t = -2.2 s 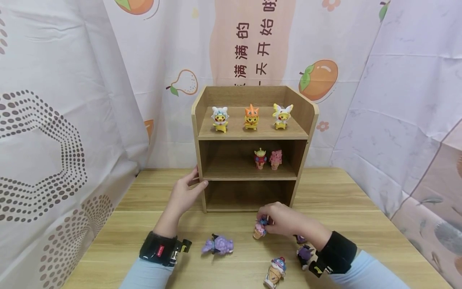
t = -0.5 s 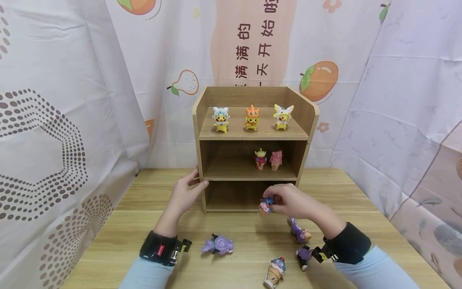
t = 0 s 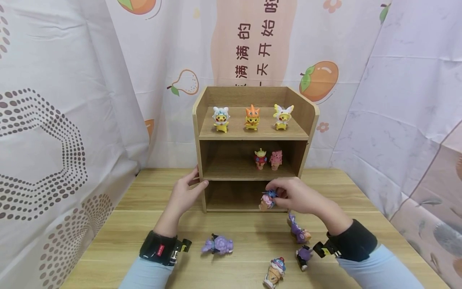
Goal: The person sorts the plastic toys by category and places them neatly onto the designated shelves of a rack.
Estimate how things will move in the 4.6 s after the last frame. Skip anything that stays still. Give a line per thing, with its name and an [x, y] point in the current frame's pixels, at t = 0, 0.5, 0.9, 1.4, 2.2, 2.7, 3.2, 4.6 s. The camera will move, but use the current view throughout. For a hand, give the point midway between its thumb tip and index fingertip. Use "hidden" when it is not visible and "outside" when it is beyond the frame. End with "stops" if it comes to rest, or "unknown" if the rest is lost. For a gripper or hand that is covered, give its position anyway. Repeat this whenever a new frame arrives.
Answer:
blue and pink ice cream cone figurine: [268, 201] [269, 192] [269, 186] [267, 178] [260, 166] [252, 162] [250, 162] [245, 160]
right hand: [274, 197] [276, 190] [278, 183] [276, 175] [267, 162] [258, 158] [254, 158] [247, 156]

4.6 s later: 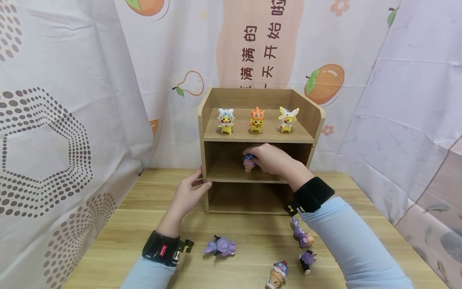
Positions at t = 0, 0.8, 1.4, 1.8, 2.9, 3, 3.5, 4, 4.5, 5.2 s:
right hand: [252, 158] [251, 156] [250, 158] [250, 159] [261, 165] [263, 167] [273, 182] [281, 198] [284, 219] [283, 245]

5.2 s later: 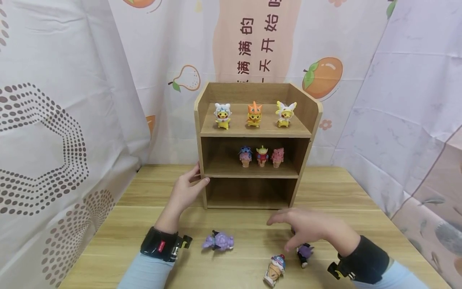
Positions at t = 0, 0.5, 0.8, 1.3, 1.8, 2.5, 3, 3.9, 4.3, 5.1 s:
cherry-topped blue and white ice cream figurine: [275, 270] [275, 270] [275, 270] [275, 270] [275, 271] [274, 266] [274, 263] [270, 251] [270, 245] [270, 225]
right hand: [281, 240] [282, 254] [283, 260] [281, 271] [281, 273] [280, 268] [279, 265] [275, 252] [275, 245] [275, 224]

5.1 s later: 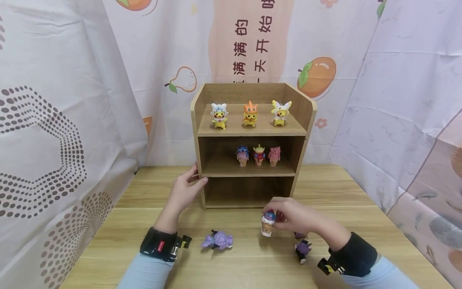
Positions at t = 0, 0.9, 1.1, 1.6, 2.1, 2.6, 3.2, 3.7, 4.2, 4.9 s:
cherry-topped blue and white ice cream figurine: [268, 222] [270, 201] [270, 196] [268, 186] [261, 173] [254, 167] [241, 163] [235, 161] [229, 160] [224, 158]
right hand: [272, 221] [275, 200] [275, 195] [275, 184] [268, 170] [259, 166] [246, 161] [240, 159] [233, 156] [228, 154]

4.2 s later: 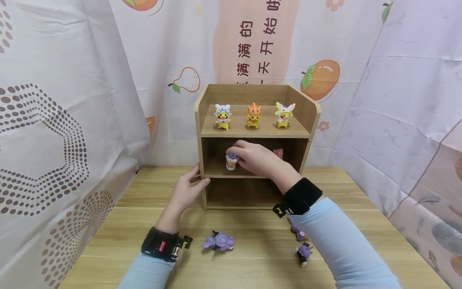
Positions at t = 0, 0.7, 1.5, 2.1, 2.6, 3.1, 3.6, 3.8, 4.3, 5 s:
right hand: [236, 157] [231, 155] [227, 156] [231, 153] [226, 155] [225, 154] [225, 153] [225, 153] [229, 153] [249, 165]

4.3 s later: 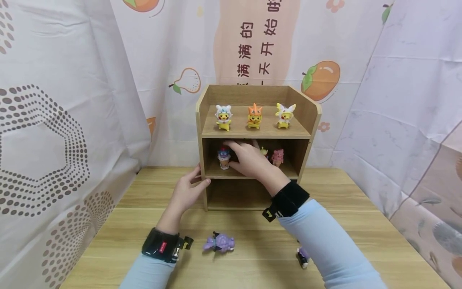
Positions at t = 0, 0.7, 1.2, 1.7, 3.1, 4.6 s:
purple rabbit-eared figurine: [298, 232] [298, 232] [298, 232] [298, 232] [299, 227] [294, 221]
right hand: [230, 154] [250, 166] [268, 174] [279, 187] [302, 229] [295, 221]

